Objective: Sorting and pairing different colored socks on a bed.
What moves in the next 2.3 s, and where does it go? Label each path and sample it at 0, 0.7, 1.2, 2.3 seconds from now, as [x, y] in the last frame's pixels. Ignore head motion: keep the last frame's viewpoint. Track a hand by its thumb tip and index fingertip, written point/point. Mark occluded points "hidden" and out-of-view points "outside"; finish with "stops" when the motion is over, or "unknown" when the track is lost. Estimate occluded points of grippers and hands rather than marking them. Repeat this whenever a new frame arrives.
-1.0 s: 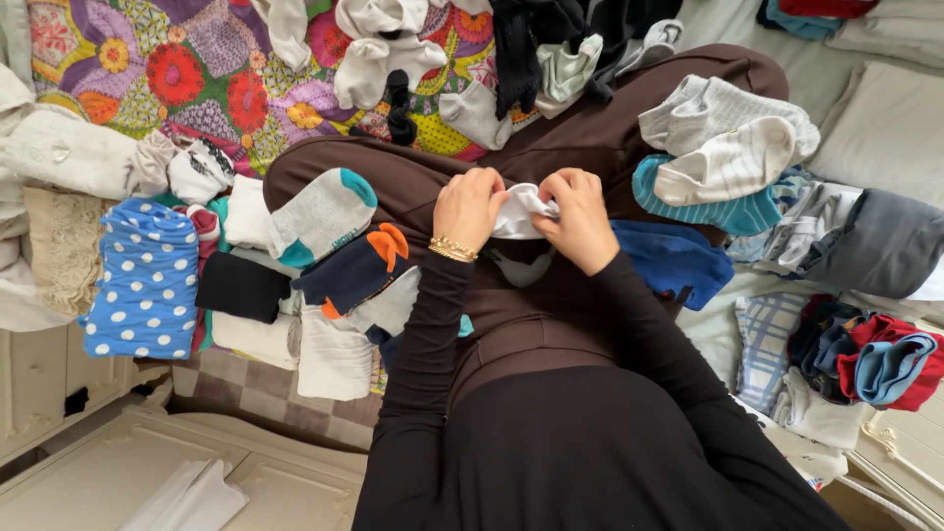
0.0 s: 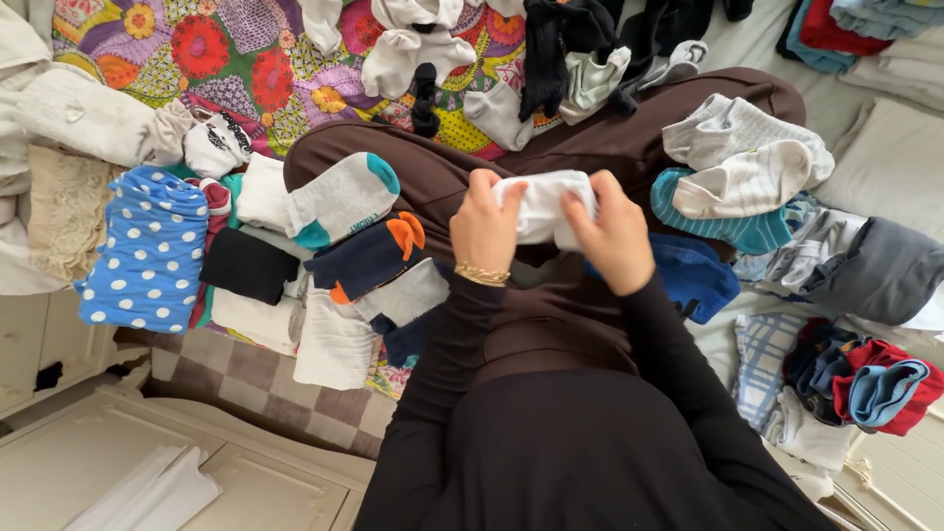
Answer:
small white sock: [544, 205] [520, 189] [484, 185] [492, 198]
left hand: [524, 181]/[500, 184] [513, 204]/[515, 185] [500, 234]/[472, 173] [483, 183]/[481, 151]
right hand: [565, 199]/[576, 197] [535, 209]/[528, 198] [500, 207]/[499, 198] [532, 220]/[523, 216]

